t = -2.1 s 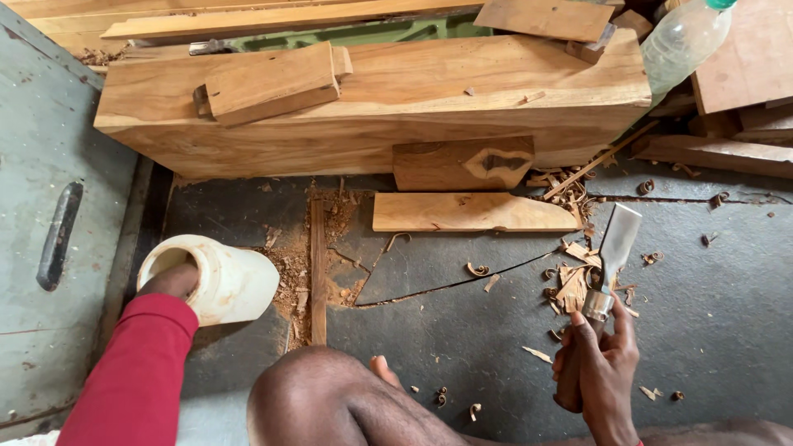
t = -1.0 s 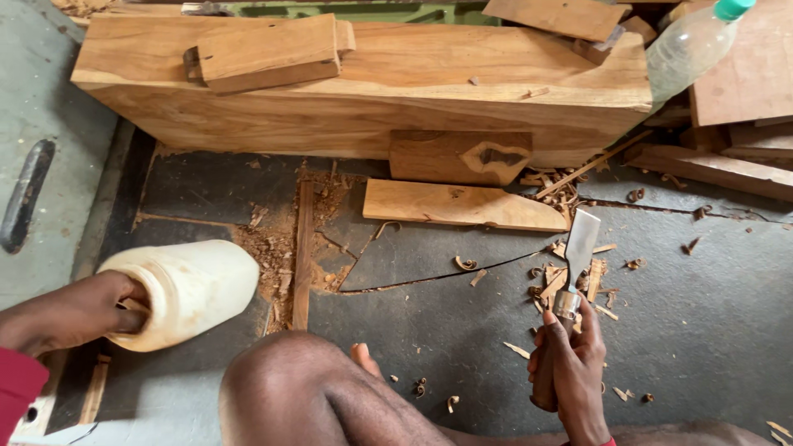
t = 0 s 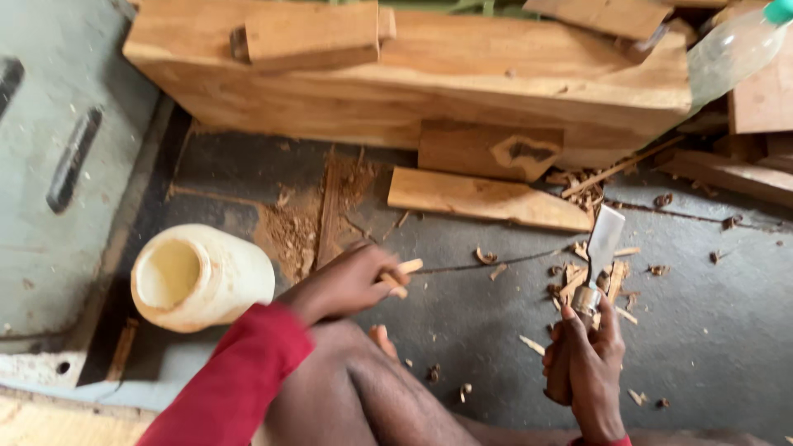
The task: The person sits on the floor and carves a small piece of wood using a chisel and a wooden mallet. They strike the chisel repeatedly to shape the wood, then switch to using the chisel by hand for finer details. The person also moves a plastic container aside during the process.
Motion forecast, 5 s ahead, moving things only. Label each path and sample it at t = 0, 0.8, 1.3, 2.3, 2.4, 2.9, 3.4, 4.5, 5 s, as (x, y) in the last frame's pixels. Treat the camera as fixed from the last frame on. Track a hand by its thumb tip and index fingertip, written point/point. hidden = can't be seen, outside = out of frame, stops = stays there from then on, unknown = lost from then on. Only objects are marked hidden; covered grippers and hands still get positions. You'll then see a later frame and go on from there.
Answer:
white plastic jar: (202, 278) (198, 267) (289, 209) (357, 221) (357, 214) (311, 258) (342, 225) (372, 220) (371, 220)
wide chisel with wooden handle: (586, 299) (554, 277) (562, 289) (560, 286) (560, 282) (553, 289) stops
bunch of three wooden sticks: (399, 276) (418, 275) (418, 275) hidden hidden hidden hidden hidden hidden
heap of short wooden sticks: hidden hidden hidden (426, 283) (425, 281) (408, 271) stops
small flat wooden block: hidden hidden hidden (413, 304) (394, 328) stops
left hand: (398, 290)/(409, 279) (255, 284)/(134, 307) (278, 254)/(360, 219) (368, 255)/(428, 249) (353, 247)/(419, 241) (323, 295)/(350, 257) (334, 252)/(389, 255) (369, 260)/(428, 282) (371, 260)/(425, 274)
right hand: (569, 315)/(584, 294) (547, 291)/(575, 260) (550, 292)/(569, 268) (529, 297)/(540, 275) (526, 300)/(536, 280) (441, 315)/(450, 284) (385, 278)/(392, 243) (392, 275)/(400, 252) (397, 275)/(403, 249)

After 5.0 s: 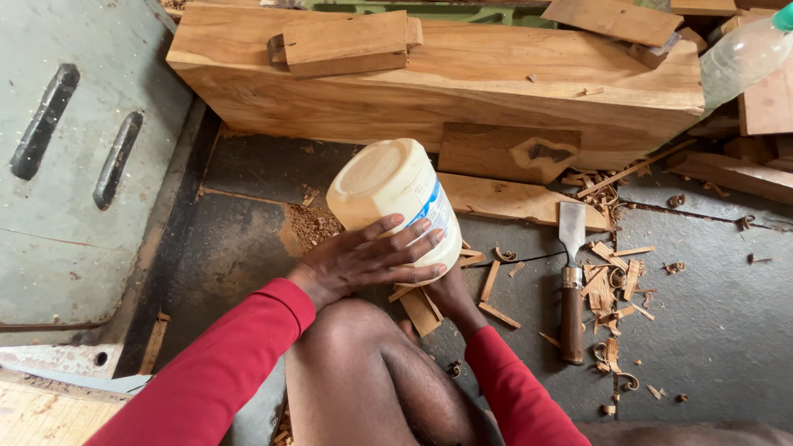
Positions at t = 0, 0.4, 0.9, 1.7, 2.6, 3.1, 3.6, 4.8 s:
white plastic jar: (395, 211) (388, 201) (398, 211) (332, 226) (219, 246) stops
wide chisel with wooden handle: (572, 278) (572, 278) (572, 278) (572, 278) (572, 278) (572, 278) (569, 277) (671, 304)
small flat wooden block: (420, 312) (420, 312) (420, 312) (420, 312) (411, 296) (409, 277) (169, 227) hidden
left hand: (395, 249)/(448, 262) (400, 252)/(447, 254) (399, 249)/(450, 261) (335, 265)/(293, 201) (299, 256)/(233, 221) (384, 266)/(402, 262) (184, 249)/(148, 210) (524, 254)/(521, 250)
right hand: (415, 269)/(421, 244) (424, 283)/(431, 240) (418, 278)/(411, 260) (448, 280)/(449, 245) (405, 319)/(427, 298) (438, 304)/(438, 275) (541, 328)/(585, 288) (631, 345)/(631, 328)

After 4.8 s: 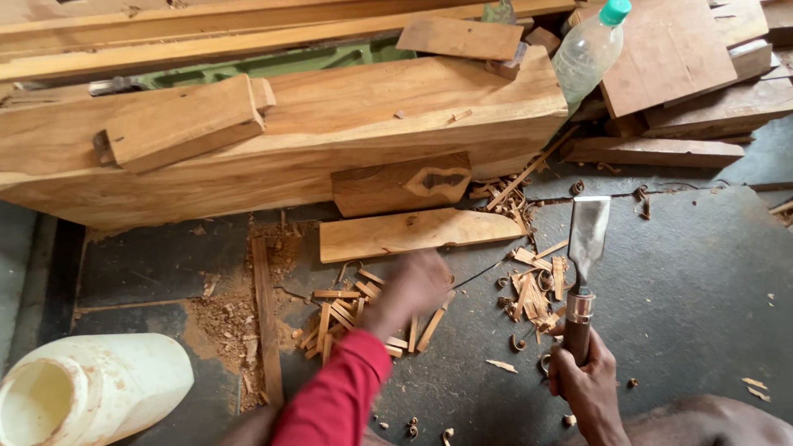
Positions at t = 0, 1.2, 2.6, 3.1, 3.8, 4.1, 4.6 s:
wide chisel with wooden handle: (579, 306) (481, 314) (439, 322) (432, 304) (497, 293) (480, 318) (443, 319)
left hand: (443, 283)/(440, 279) (404, 232)/(403, 230) (433, 273)/(416, 223) (435, 248)/(366, 201) (390, 220)/(377, 208) (407, 238)/(419, 221) (403, 249)/(418, 229)
right hand: (557, 351)/(554, 332) (480, 365)/(502, 309) (438, 372)/(454, 313) (431, 348)/(450, 292) (473, 333)/(525, 295) (473, 357)/(502, 315) (442, 359)/(460, 309)

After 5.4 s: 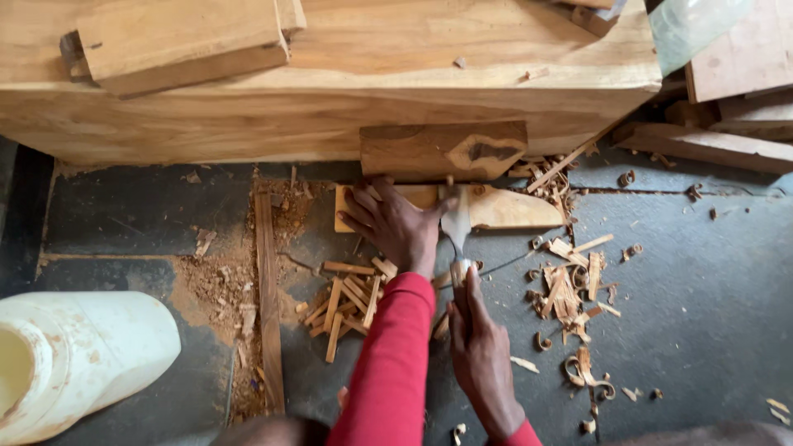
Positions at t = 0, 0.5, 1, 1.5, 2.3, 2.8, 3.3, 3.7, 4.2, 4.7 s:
wide chisel with wooden handle: (460, 271) (556, 300) (517, 321) (485, 320) (478, 319) (467, 300) (457, 258) (592, 334) (496, 320) (483, 316)
left hand: (457, 197)/(367, 174) (420, 192)/(387, 180) (447, 207)/(440, 210) (443, 199)/(438, 199) (457, 204)/(436, 198) (459, 230)/(383, 175) (451, 186)/(370, 164) (426, 204)/(404, 187) (451, 206)/(438, 197) (455, 208)/(436, 209)
right hand: (455, 308)/(479, 263) (533, 335)/(569, 297) (505, 361)/(539, 313) (477, 363)/(499, 309) (468, 356)/(496, 303) (460, 339)/(486, 287) (449, 288)/(480, 240) (560, 367)/(613, 340) (485, 357)/(511, 308) (477, 354)/(495, 302)

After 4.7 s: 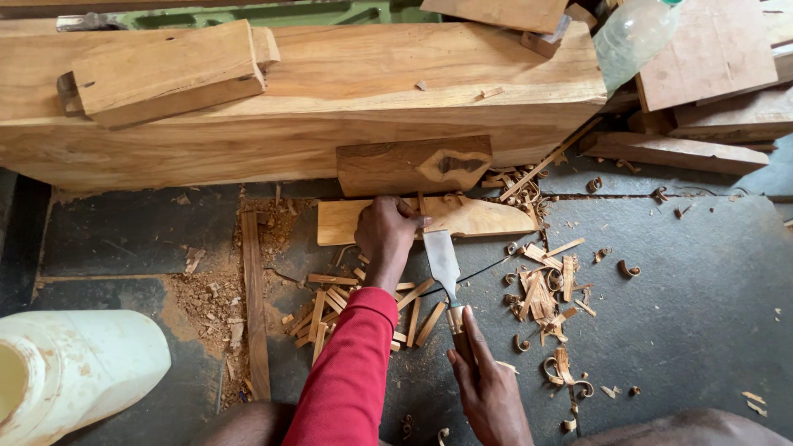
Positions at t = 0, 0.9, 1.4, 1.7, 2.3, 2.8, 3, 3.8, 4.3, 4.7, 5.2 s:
wide chisel with wooden handle: (457, 318) (441, 296) (457, 270) (467, 312) (449, 319) (440, 306) (437, 295) (514, 319) (484, 319) (463, 323) (457, 326)
left hand: (429, 219)/(412, 221) (431, 238)/(358, 195) (389, 199)/(364, 195) (421, 212)/(408, 220) (426, 215)/(406, 220) (435, 243)/(363, 192) (434, 231)/(361, 186) (420, 214)/(382, 191) (422, 216)/(418, 214) stops
right hand: (451, 354)/(469, 305) (435, 326)/(456, 275) (447, 305)/(476, 261) (459, 345)/(479, 298) (441, 353)/(459, 297) (434, 340)/(451, 291) (433, 323)/(453, 274) (497, 356)/(541, 316) (463, 359)/(504, 308) (461, 371)/(478, 317) (454, 373)/(469, 316)

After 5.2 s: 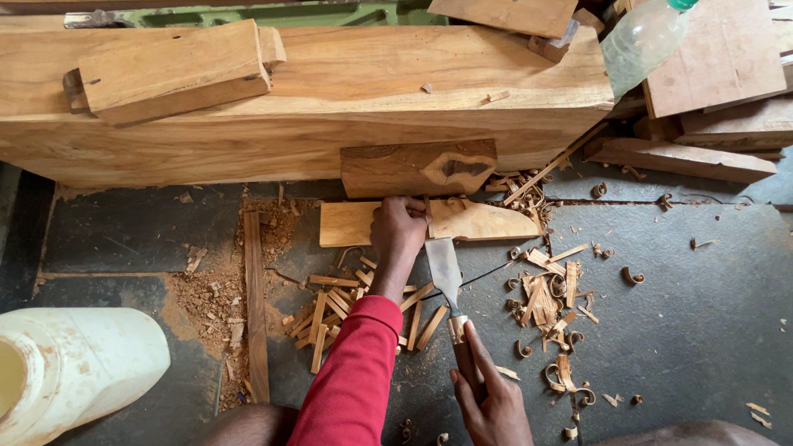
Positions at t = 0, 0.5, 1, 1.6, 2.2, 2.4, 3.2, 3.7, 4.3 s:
wide chisel with wooden handle: (458, 328) (457, 326) (456, 327) (456, 330) (448, 328) (448, 329) (449, 331) (461, 297) (461, 323)
left hand: (428, 218)/(421, 213) (428, 218)/(422, 213) (428, 217)/(422, 213) (444, 268)/(370, 202) (430, 220)/(407, 213) (429, 220)/(414, 211) (432, 221)/(415, 212) (442, 270)/(379, 202) (436, 213)/(419, 212)
right hand: (455, 375)/(471, 318) (450, 372)/(469, 320) (452, 373)/(468, 318) (449, 367)/(467, 316) (443, 368)/(464, 324) (441, 368)/(461, 323) (440, 368)/(460, 325) (454, 335)/(477, 296) (454, 365)/(474, 318)

